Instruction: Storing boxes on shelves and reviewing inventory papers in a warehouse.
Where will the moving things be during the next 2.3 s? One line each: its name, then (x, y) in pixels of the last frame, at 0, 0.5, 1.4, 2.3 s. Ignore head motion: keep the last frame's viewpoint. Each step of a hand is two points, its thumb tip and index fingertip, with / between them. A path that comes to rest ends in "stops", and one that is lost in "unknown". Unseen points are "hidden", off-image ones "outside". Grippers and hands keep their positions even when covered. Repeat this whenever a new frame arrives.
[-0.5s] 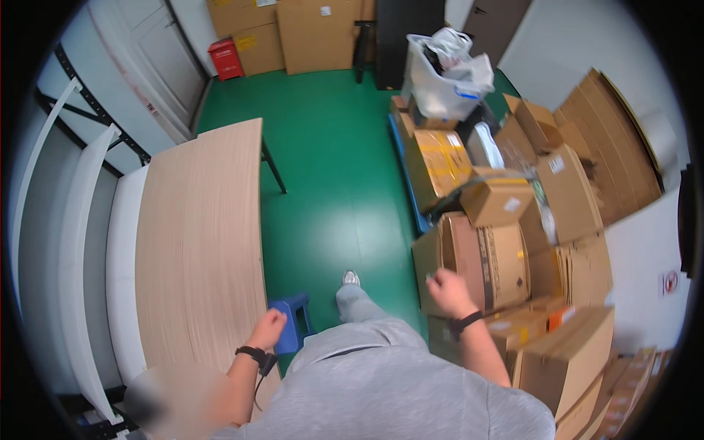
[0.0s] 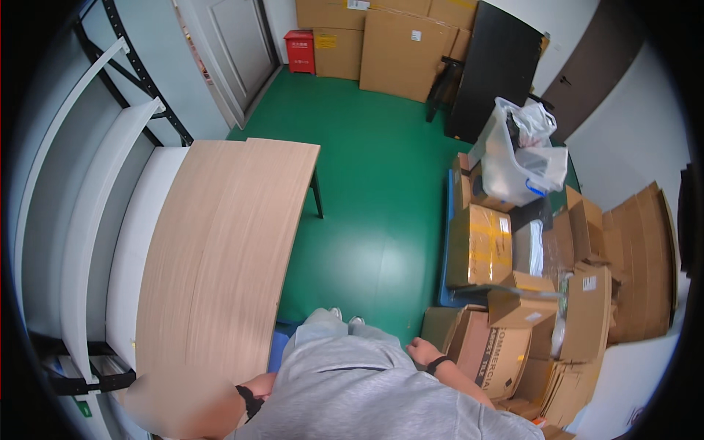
left hand: (284, 377)/(288, 381) (280, 316)/(283, 307) (306, 286)/(302, 287) (410, 289)/(406, 291)
right hand: (407, 347)/(411, 345) (408, 294)/(414, 295) (386, 198)/(390, 198) (373, 186)/(375, 186)

